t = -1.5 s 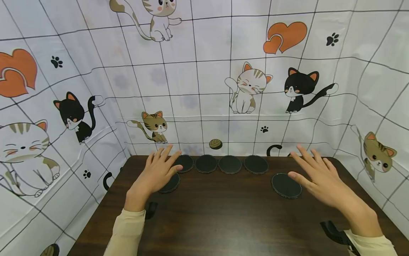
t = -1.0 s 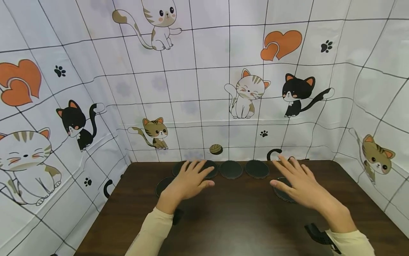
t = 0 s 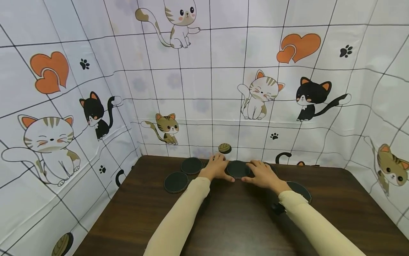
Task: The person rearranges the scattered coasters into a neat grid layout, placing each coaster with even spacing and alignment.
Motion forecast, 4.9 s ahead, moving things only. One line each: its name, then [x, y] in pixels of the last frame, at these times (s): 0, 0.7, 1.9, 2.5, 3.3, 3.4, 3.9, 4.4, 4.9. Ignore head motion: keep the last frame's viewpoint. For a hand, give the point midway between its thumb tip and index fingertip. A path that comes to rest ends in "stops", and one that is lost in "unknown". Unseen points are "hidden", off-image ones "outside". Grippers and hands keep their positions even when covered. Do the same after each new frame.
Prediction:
round black coaster: [238, 169] [238, 170] [214, 184] [207, 197] stops
left hand: [234, 171] [233, 173] [209, 188] [202, 200] [202, 201] [202, 201] [202, 200] [208, 175] [214, 166]
right hand: [246, 171] [245, 172] [225, 186] [217, 199] [217, 200] [218, 200] [218, 198] [226, 180] [225, 173]

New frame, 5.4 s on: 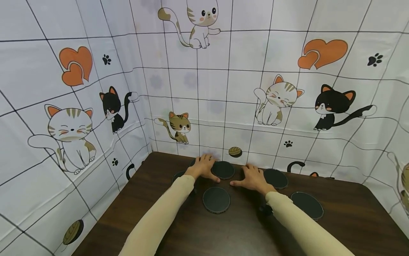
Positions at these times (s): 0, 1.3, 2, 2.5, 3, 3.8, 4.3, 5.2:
round black coaster: [223, 170] [237, 171] [247, 198] [246, 204] stops
left hand: [220, 169] [233, 173] [239, 199] [238, 204] [237, 205] [247, 196] [259, 179] [268, 180]
right hand: [238, 174] [247, 177] [258, 203] [258, 209] [258, 211] [271, 198] [286, 185] [284, 183]

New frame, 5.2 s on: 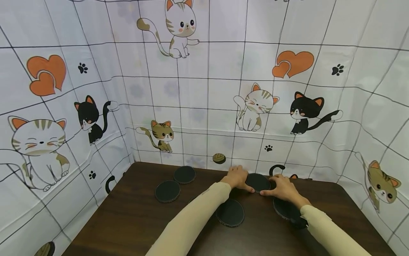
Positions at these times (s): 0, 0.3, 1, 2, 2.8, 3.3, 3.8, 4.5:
round black coaster: [258, 183] [259, 183] [257, 186] [259, 211] stops
left hand: [251, 185] [251, 185] [251, 188] [249, 211] [249, 212] [249, 211] [235, 190] [182, 175]
right hand: [266, 186] [266, 186] [267, 190] [269, 214] [269, 215] [266, 209] [252, 196] [217, 176]

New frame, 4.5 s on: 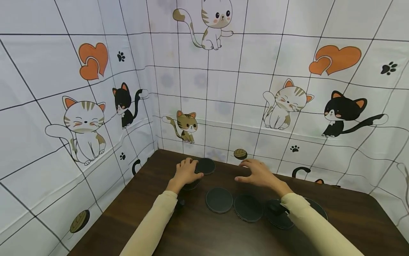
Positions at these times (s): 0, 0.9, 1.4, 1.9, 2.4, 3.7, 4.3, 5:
round black coaster: [204, 166] [205, 167] [205, 167] [207, 165] [223, 162] [284, 220] [288, 245] [286, 248]
left hand: [203, 168] [200, 169] [201, 170] [203, 168] [218, 165] [273, 220] [274, 248] [271, 249]
right hand: [239, 172] [215, 171] [214, 169] [216, 169] [233, 166] [299, 231] [305, 252] outside

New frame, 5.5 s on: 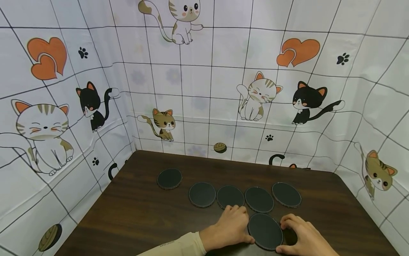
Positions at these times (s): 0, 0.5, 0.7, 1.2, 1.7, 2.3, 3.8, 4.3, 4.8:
round black coaster: [287, 195] [287, 195] [287, 195] [287, 195] [286, 195] [287, 195] [239, 205] [235, 218] [233, 225]
left hand: [252, 232] [251, 229] [254, 217] [276, 189] [280, 192] [279, 195] [232, 206] [228, 222] [225, 227]
right hand: [279, 239] [282, 230] [289, 221] [301, 199] [298, 201] [297, 199] [250, 208] [245, 221] [243, 228]

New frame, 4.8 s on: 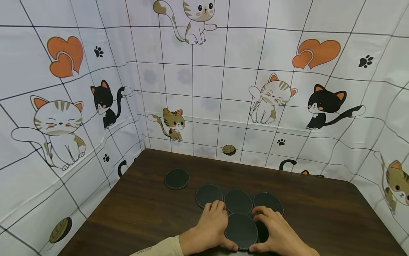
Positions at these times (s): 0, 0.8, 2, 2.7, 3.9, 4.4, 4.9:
round black coaster: [177, 178] [177, 178] [177, 178] [177, 178] [179, 180] [178, 180] [186, 171]
left hand: [232, 232] [231, 239] [226, 218] [182, 178] [173, 183] [173, 183] [182, 175]
right hand: [252, 235] [251, 239] [250, 226] [218, 189] [187, 181] [187, 180] [197, 172]

